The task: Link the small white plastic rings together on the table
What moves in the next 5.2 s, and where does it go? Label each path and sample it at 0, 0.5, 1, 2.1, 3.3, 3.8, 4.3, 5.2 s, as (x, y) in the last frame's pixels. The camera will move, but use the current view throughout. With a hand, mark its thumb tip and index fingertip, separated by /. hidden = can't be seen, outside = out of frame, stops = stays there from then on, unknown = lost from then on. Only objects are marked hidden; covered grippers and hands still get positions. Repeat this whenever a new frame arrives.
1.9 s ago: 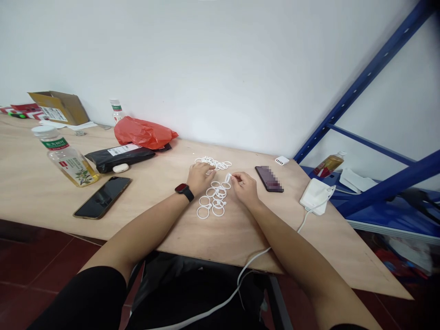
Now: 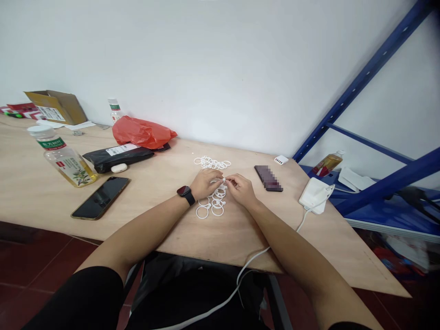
small white plastic ring: hidden hidden (205, 172) (224, 177) (224, 178) (223, 181) (223, 182) hidden
small white plastic ring: hidden hidden hidden hidden hidden hidden (206, 171) (220, 174)
left hand: (223, 182)/(224, 179) (224, 179)/(222, 181) (207, 176)/(204, 175) (224, 181)/(224, 181) (221, 177)/(219, 175) (210, 177)/(208, 168) (207, 175)/(204, 175) (217, 173)/(217, 173)

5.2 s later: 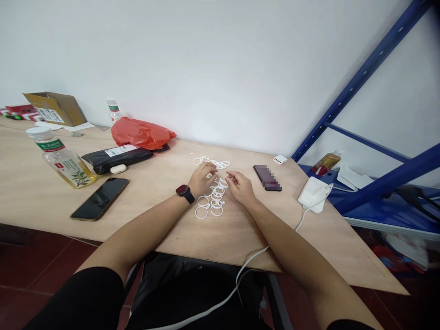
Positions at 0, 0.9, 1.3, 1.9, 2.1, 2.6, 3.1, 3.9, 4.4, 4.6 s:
small white plastic ring: hidden hidden hidden (212, 175) (212, 175) (222, 177) (224, 180) (221, 177) (220, 180) hidden
left hand: (216, 173)/(216, 173) (224, 180)/(222, 179) (224, 180)/(223, 181) (206, 177)/(208, 175) (207, 177)/(207, 176) (221, 178)/(223, 174) (223, 180)/(224, 179) (217, 174)/(217, 174) (208, 172)/(208, 168) (207, 173)/(205, 172)
right hand: (227, 178)/(225, 173) (226, 180)/(222, 179) (226, 181)/(223, 181) (229, 178)/(225, 178) (228, 180)/(223, 181) (226, 179)/(223, 175) (227, 180)/(223, 180) (225, 180)/(222, 175) stops

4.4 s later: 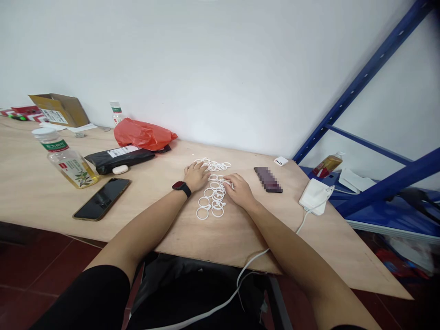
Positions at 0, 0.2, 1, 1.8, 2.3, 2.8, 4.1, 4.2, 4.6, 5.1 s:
small white plastic ring: hidden (211, 174) (216, 178) (224, 179) (224, 180) (224, 180) hidden hidden hidden hidden
small white plastic ring: hidden hidden hidden hidden hidden hidden (220, 171) (221, 173) (224, 180) (225, 181)
left hand: (210, 173)/(209, 169) (208, 175)/(206, 173) (212, 180)/(209, 181) (224, 185)/(221, 185) (224, 182)/(223, 181) (223, 180)/(222, 180) (218, 179)/(219, 179) (221, 182)/(222, 182) (225, 184)/(224, 178) (225, 182)/(224, 181)

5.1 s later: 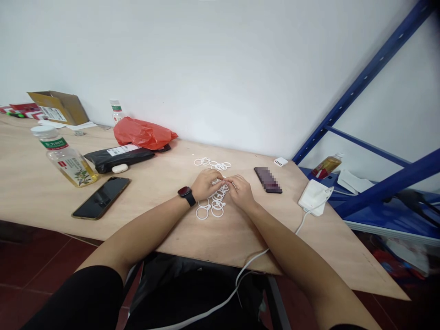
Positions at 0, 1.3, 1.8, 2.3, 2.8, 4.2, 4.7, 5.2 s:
small white plastic ring: hidden (226, 170) (235, 165) (224, 178) (224, 180) hidden hidden hidden
left hand: (225, 182)/(224, 181) (226, 188)/(224, 185) (224, 183)/(223, 179) (222, 179)/(221, 178) (223, 181)/(222, 182) (222, 185)/(218, 187) (221, 179)/(220, 175) (221, 178)/(222, 177)
right hand: (227, 181)/(222, 181) (228, 175)/(227, 175) (235, 169)/(237, 158) (225, 180)/(223, 177) (225, 181)/(223, 180) (225, 181)/(223, 177) (225, 181)/(223, 179) (221, 187)/(219, 189)

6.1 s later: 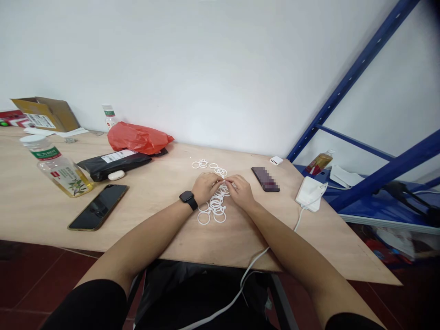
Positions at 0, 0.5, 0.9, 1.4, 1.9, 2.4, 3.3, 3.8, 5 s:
small white plastic ring: hidden (222, 172) (220, 172) (224, 178) (223, 182) (223, 182) hidden hidden hidden
small white plastic ring: hidden hidden hidden hidden (222, 172) (222, 172) (231, 173) (232, 174) (222, 179)
left hand: (223, 182)/(223, 182) (226, 191)/(224, 190) (227, 191)/(224, 191) (221, 179)/(221, 177) (223, 182)/(221, 183) (221, 181)/(220, 181) (224, 189)/(221, 188) (224, 189)/(220, 188) (222, 181)/(221, 179)
right hand: (227, 181)/(223, 181) (227, 172)/(225, 170) (222, 174)/(221, 170) (226, 183)/(225, 175) (224, 182)/(221, 183) (228, 178)/(224, 175) (223, 180)/(224, 176) (233, 178)/(231, 174) (226, 177)/(224, 177)

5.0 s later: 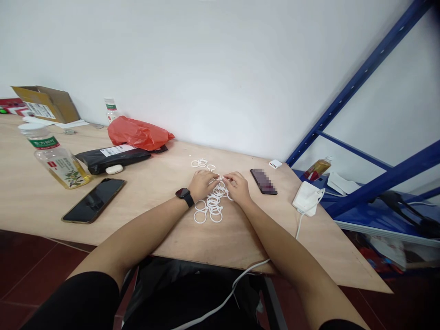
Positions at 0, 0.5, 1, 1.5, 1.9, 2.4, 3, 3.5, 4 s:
small white plastic ring: (195, 163) (195, 163) (195, 163) (197, 167) (198, 171) (217, 175) (221, 180) (220, 178) hidden
left hand: (220, 181)/(219, 179) (220, 182)/(220, 181) (220, 181)/(219, 182) (205, 172)/(204, 167) (199, 174)/(199, 170) (216, 177)/(216, 178) (221, 182)/(220, 180) (217, 177)/(216, 177) (211, 169)/(209, 167)

